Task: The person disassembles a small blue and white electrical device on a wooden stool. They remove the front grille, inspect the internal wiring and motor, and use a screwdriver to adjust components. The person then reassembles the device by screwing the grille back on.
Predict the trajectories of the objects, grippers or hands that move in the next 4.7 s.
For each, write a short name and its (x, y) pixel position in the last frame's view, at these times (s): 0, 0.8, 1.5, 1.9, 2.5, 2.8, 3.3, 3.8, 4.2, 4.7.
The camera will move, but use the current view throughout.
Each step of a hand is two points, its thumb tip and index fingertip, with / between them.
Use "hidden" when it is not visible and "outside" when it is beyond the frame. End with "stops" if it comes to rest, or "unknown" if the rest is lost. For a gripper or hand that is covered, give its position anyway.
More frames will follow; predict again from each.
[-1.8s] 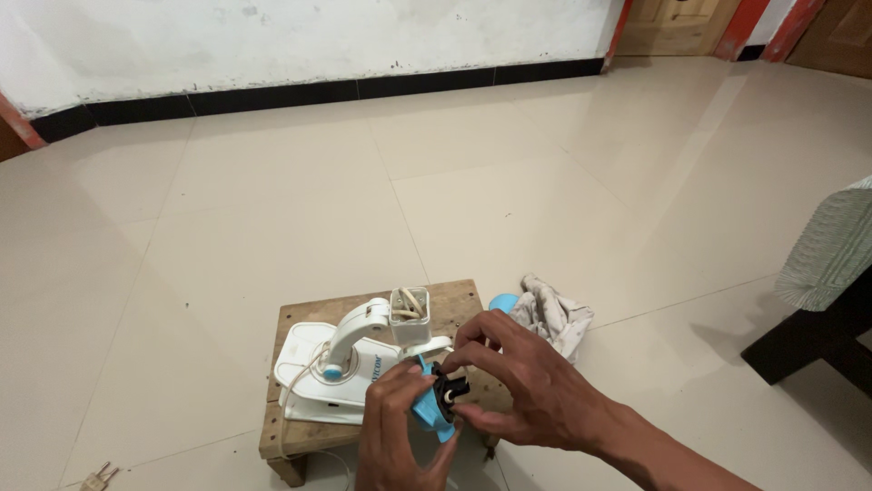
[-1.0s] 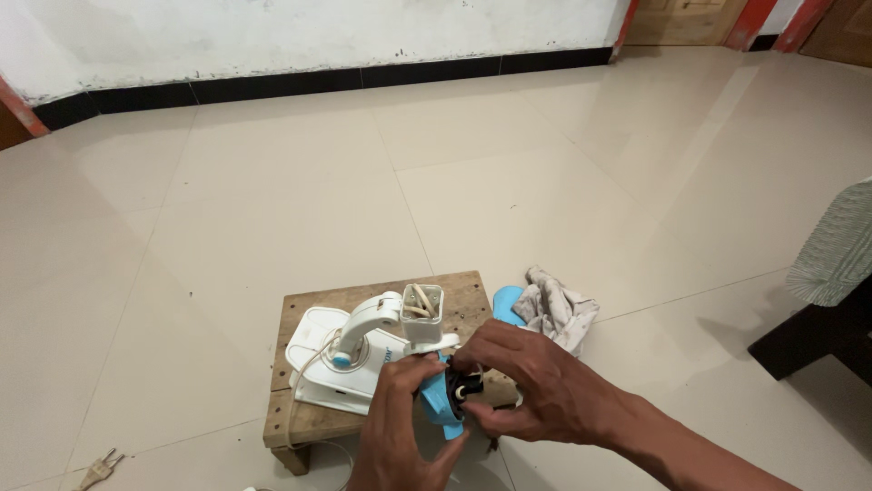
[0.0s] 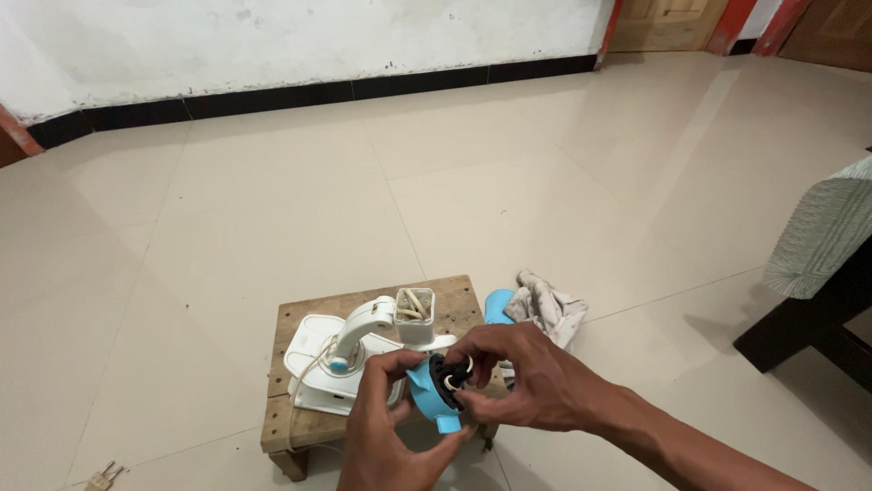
blue fan motor housing: (439, 390) (442, 396) (465, 404) (481, 374) (494, 372) (484, 365) (506, 341) (513, 349) (502, 348) (500, 354)
left hand: (466, 426)/(418, 351) (452, 431)/(415, 360) (442, 397)/(430, 376) (469, 403)/(451, 365) (482, 381)/(466, 363) (483, 385)/(458, 358) (511, 375)/(490, 362) (484, 377)/(466, 369) (479, 366)/(476, 356) (473, 342)/(487, 356)
right hand: (461, 399)/(453, 367) (467, 387)/(448, 354) (489, 445)/(467, 368) (504, 403)/(494, 358) (513, 385)/(500, 360) (511, 370)/(501, 340) (491, 360)/(489, 326) (533, 328)/(494, 341) (527, 334)/(488, 344) (520, 338)/(492, 348)

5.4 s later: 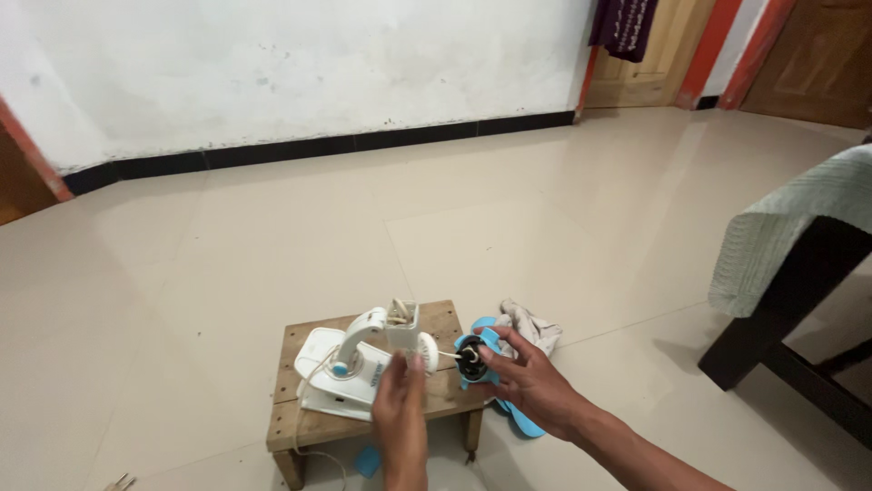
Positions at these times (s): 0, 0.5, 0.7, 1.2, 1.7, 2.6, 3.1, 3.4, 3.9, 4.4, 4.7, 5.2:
blue fan motor housing: (476, 360) (483, 362) (483, 363) (470, 363) (449, 368) (437, 363) (442, 365) (444, 360) stops
round white vented cover: (428, 353) (465, 366) (463, 367) (452, 361) (439, 360) (436, 356) stops
left hand: (417, 363)/(405, 356) (459, 375)/(453, 351) (463, 374)/(456, 351) (479, 367)/(440, 352) (477, 394)/(419, 348) (432, 369)/(430, 354) (416, 366)/(430, 346) (419, 358)/(438, 348) (423, 356)/(443, 350) (417, 356)/(443, 354) (420, 357)/(446, 354) (452, 366)/(445, 350)
right hand: (486, 346)/(473, 334) (498, 352)/(478, 333) (496, 355)/(479, 335) (481, 353)/(458, 345) (459, 352)/(449, 348) (445, 384)/(446, 335) (449, 385)/(443, 332) (465, 377)/(430, 331) (461, 393)/(433, 331) (460, 380)/(432, 325) (462, 382)/(432, 337) (458, 383)/(435, 326)

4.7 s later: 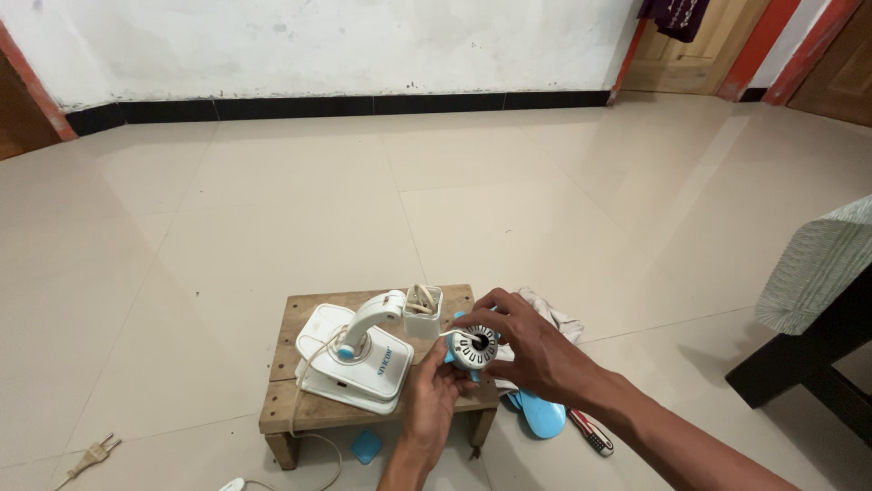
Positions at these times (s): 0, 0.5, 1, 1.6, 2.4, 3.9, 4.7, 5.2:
blue fan motor housing: (467, 348) (465, 347) (471, 350) (461, 351) (379, 318) (414, 353) (422, 354) (422, 355)
round white vented cover: (474, 345) (468, 344) (471, 347) (464, 346) (382, 311) (418, 349) (424, 353) (426, 354)
white clip-on fan base with arm: (357, 351) (357, 351) (357, 351) (357, 351) (307, 282) (347, 327) stops
left hand: (437, 343)/(464, 341) (472, 357)/(463, 336) (472, 363)/(467, 339) (474, 357)/(465, 344) (383, 328)/(378, 310) (427, 360)/(405, 340) (433, 363)/(412, 341) (436, 363)/(413, 340)
right hand: (484, 377)/(455, 324) (479, 377)/(458, 313) (484, 354)/(469, 321) (506, 296)/(502, 288) (336, 249)/(351, 225) (454, 334)/(459, 328) (459, 343)/(456, 348) (459, 341)/(449, 347)

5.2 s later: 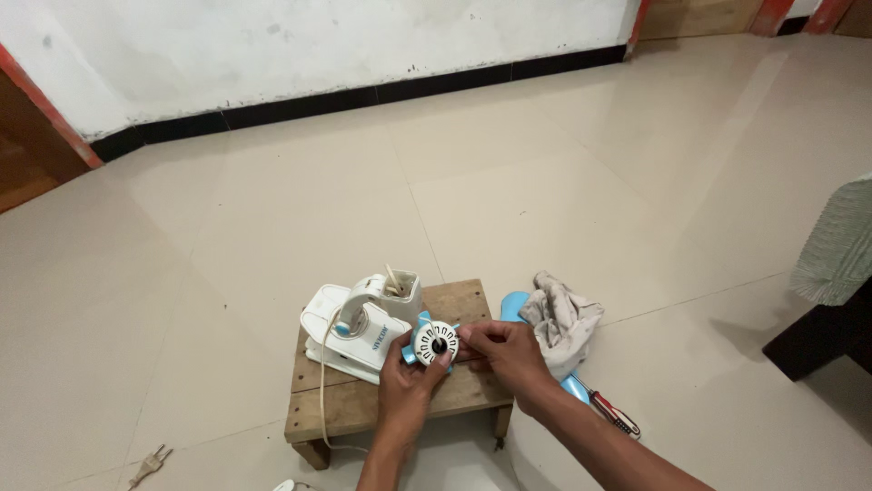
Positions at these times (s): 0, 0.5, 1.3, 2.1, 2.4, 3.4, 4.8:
crumpled off-white cloth: (561, 319) (561, 319) (561, 319) (561, 319) (561, 319) (566, 318) (629, 332)
stack of blue fan blades: (572, 391) (572, 391) (572, 391) (572, 391) (572, 391) (572, 391) (576, 337)
right hand: (468, 329)/(458, 335) (462, 331)/(457, 337) (473, 326)/(460, 336) (466, 349)/(466, 348) (472, 350)/(475, 344) (601, 304)/(605, 302) (579, 331)/(586, 342)

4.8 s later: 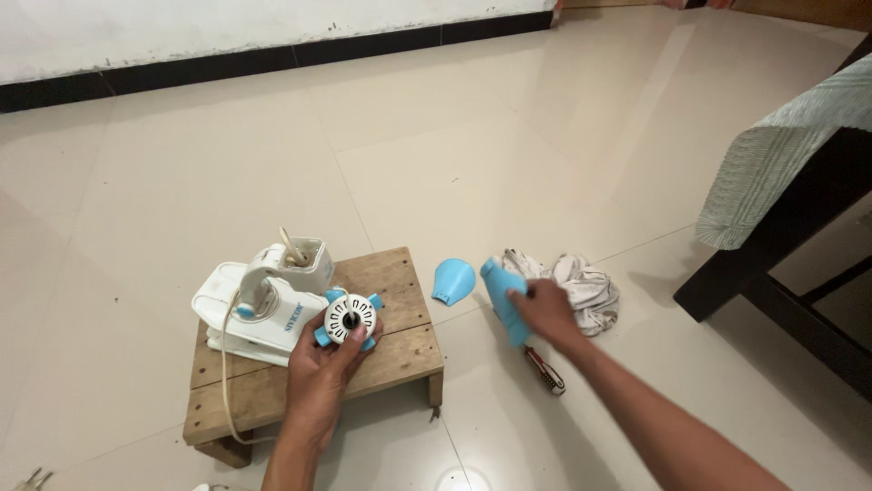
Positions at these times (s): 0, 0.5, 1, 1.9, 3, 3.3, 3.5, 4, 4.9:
blue fan motor housing: (349, 322) (346, 321) (365, 322) (371, 315) (368, 306) (374, 306) (376, 302) (360, 312) (360, 312)
round white vented cover: (350, 319) (348, 318) (368, 318) (375, 311) (373, 299) (377, 297) (379, 294) (362, 305) (362, 305)
stack of blue fan blades: (507, 300) (485, 313) (492, 348) stops
left hand: (360, 329)/(346, 309) (359, 329)/(345, 308) (359, 330)/(338, 311) (364, 327)/(344, 311) (367, 319)/(352, 337) (354, 327)/(337, 345) (345, 341)/(332, 362) (68, 461)/(65, 462) outside
right hand: (511, 294)/(518, 304) (496, 327)/(500, 315) (452, 311)/(453, 279) (466, 292)/(460, 273) (372, 295)/(359, 290) (375, 297)/(365, 292) (386, 290)/(383, 280) (256, 413)/(259, 411) (143, 377)/(151, 354)

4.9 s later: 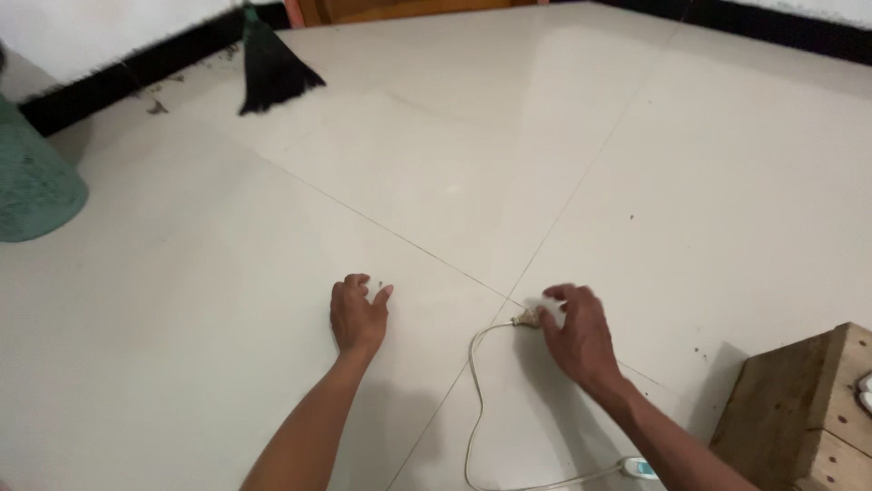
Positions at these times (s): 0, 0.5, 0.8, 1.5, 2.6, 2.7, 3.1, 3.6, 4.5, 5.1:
blue fan motor housing: (763, 384) (763, 384) (763, 384) (763, 384) (763, 384) (763, 384) (763, 384) (763, 384) (799, 385) (788, 373)
round white vented cover: (769, 377) (769, 377) (769, 377) (769, 377) (769, 377) (769, 377) (769, 377) (769, 377) (794, 376) (788, 374)
left hand: (387, 293)/(365, 283) (382, 280)/(378, 286) (465, 270)/(460, 274) (416, 251)/(412, 256) (562, 348)/(560, 344) (639, 380)/(639, 375) (860, 463)/(852, 457) outside/(835, 422) outside/(847, 358) outside/(826, 363)
right hand: (543, 312)/(551, 295) (559, 278)/(573, 270) (516, 262)/(527, 255) (489, 243)/(488, 226) (563, 413)/(565, 404) (639, 429)/(639, 417) outside outside outside outside

